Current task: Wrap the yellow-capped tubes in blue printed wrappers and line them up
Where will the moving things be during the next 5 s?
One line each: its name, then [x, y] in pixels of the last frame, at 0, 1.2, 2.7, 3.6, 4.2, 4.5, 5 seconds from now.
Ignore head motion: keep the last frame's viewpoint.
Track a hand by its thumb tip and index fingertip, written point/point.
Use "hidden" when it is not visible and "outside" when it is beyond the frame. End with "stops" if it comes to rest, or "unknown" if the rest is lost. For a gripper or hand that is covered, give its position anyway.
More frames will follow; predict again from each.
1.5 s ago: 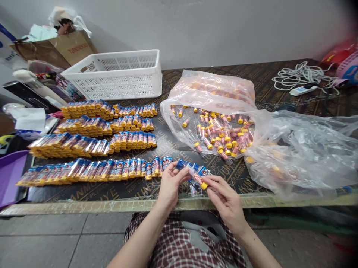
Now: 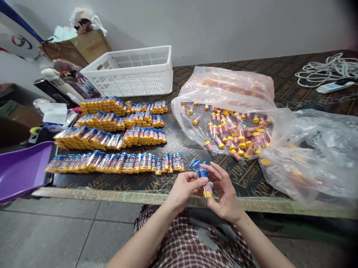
yellow-capped pink tube: hidden [230, 161] [227, 175] [211, 184] [215, 191] [214, 190] [194, 175]
blue printed wrapper: hidden [195, 167] [200, 164] [208, 176] [213, 184] [212, 183] [192, 170]
left hand: [209, 179]/[206, 182] [198, 176]/[198, 179] [196, 158]/[192, 162] [215, 178]/[213, 176] [219, 182]/[219, 186] [219, 181]/[218, 184] [198, 168]/[192, 166]
right hand: [207, 196]/[211, 165] [228, 162]/[226, 154] [232, 187]/[233, 174] [219, 191]/[223, 167] [220, 202]/[219, 168] [220, 202]/[220, 167] [219, 176]/[226, 153]

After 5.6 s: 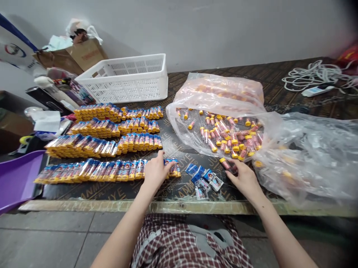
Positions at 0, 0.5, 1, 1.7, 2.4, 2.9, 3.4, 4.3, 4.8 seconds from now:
yellow-capped pink tube: [227, 165] [226, 164] [235, 173] [218, 178] [204, 184] [208, 197] [207, 195] [173, 168] hidden
blue printed wrapper: hidden [192, 170] [193, 171] [195, 170] [195, 173] [207, 189] [205, 188] [173, 164] hidden
left hand: [175, 161]/[165, 155] [198, 182]/[195, 181] [197, 180]/[197, 183] [190, 165]/[188, 170] [200, 174]/[194, 166] [212, 190]/[212, 188] [213, 190]/[211, 191] [180, 167]/[176, 167] [196, 184]/[195, 186]
right hand: [228, 170]/[228, 162] [224, 166]/[224, 154] [232, 173]/[231, 169] [225, 189]/[223, 180] [214, 193]/[207, 180] [213, 206]/[207, 176] [211, 206]/[209, 174] [223, 156]/[224, 147] [223, 152]/[220, 148]

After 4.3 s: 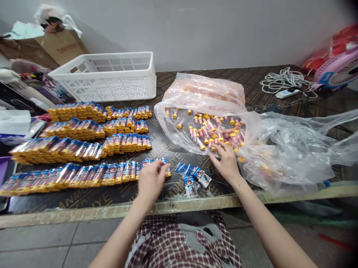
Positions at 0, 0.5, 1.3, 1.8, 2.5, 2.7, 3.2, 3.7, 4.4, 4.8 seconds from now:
yellow-capped pink tube: hidden hidden [214, 166] [212, 166] [212, 166] [212, 166] [220, 166] [206, 175] [191, 182] [194, 194]
blue printed wrapper: hidden hidden hidden hidden [181, 169] [182, 168] [182, 169] [184, 169] [184, 176] [192, 186]
left hand: [169, 166]/[165, 168] [186, 182]/[185, 185] [186, 187]/[187, 182] [187, 174]/[187, 175] [185, 176]/[187, 175] [185, 176]/[187, 176] [184, 175]/[185, 178] [180, 165]/[178, 167] [177, 165]/[176, 168] [197, 184]/[194, 181]
right hand: [210, 154]/[210, 145] [210, 150]/[207, 146] [210, 167]/[208, 161] [205, 185]/[198, 182] [202, 180]/[201, 166] [204, 174]/[204, 165] [217, 168]/[216, 154] [213, 185]/[210, 176] [203, 195]/[194, 185] [202, 200]/[196, 173]

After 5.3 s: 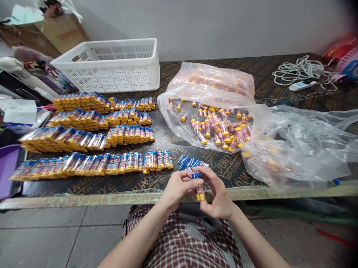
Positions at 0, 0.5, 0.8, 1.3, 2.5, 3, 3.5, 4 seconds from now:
yellow-capped pink tube: [199, 188] [151, 159] hidden hidden hidden hidden hidden hidden
blue printed wrapper: [197, 181] [150, 156] hidden hidden hidden hidden hidden hidden
yellow-capped pink tube: hidden hidden hidden hidden [211, 168] [202, 175] [190, 177] [198, 185]
blue printed wrapper: hidden hidden hidden [184, 164] [184, 159] [187, 163] [184, 165] [197, 177]
left hand: [204, 182]/[199, 179] [167, 158]/[157, 150] [148, 152]/[137, 147] [187, 173]/[182, 171] [183, 156]/[182, 160] [180, 157]/[181, 163] [189, 165]/[181, 156] [203, 177]/[201, 177]
right hand: [204, 199]/[198, 170] [202, 187]/[209, 158] [207, 170]/[208, 153] [221, 138]/[222, 133] [208, 170]/[206, 155] [198, 177]/[199, 159] [199, 185]/[195, 166] [202, 193]/[197, 165]

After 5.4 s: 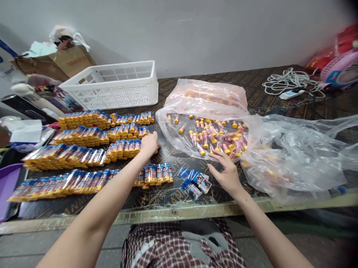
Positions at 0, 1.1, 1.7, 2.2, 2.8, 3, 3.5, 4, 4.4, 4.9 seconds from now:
yellow-capped pink tube: hidden [208, 172] [211, 180] [202, 183] [197, 196] [199, 199] [200, 199] [178, 169] [158, 144] [159, 145]
blue printed wrapper: hidden [184, 176] [183, 173] [183, 175] [194, 188] [198, 192] [198, 191] [177, 164] [157, 141] [159, 143]
left hand: [161, 143]/[156, 137] [185, 187]/[185, 189] [183, 172]/[180, 173] [177, 168]/[178, 173] [201, 187]/[200, 185] [205, 192]/[203, 189] [206, 192]/[204, 189] [183, 162]/[181, 165] [162, 142]/[157, 136] [171, 146]/[166, 146]
right hand: [210, 164]/[207, 155] [213, 176]/[209, 169] [217, 188]/[213, 178] [211, 194]/[206, 183] [205, 203]/[199, 176] [206, 207]/[199, 178] [206, 208]/[202, 177] [190, 176]/[190, 149] [189, 136]/[189, 132] [194, 150]/[193, 145]

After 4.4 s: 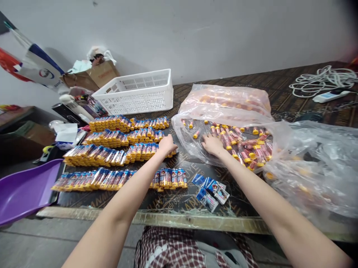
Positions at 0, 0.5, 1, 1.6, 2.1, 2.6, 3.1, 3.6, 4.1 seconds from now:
blue printed wrapper: [172, 145] [174, 147] [176, 151] stops
yellow-capped pink tube: hidden hidden hidden [233, 179] [229, 192] [215, 196] [212, 203] [219, 211] [219, 211]
blue printed wrapper: hidden hidden [196, 184] [199, 182] [201, 182] [200, 184] [208, 194] [216, 202] [216, 201]
yellow-capped pink tube: hidden hidden [219, 165] [224, 171] stops
left hand: [176, 147]/[171, 140] [185, 151]/[180, 150] [201, 198]/[199, 196] [202, 194]/[202, 196] [197, 176]/[194, 180] [191, 174]/[193, 179] [219, 201]/[214, 190] [224, 202]/[222, 200] [224, 202]/[222, 203]
right hand: [203, 142]/[203, 138] [208, 156]/[208, 151] [219, 169]/[214, 162] [235, 184]/[235, 178] [236, 202]/[235, 193] [225, 208]/[221, 198] [221, 211]/[219, 184] [227, 223]/[218, 188] [226, 222]/[222, 186]

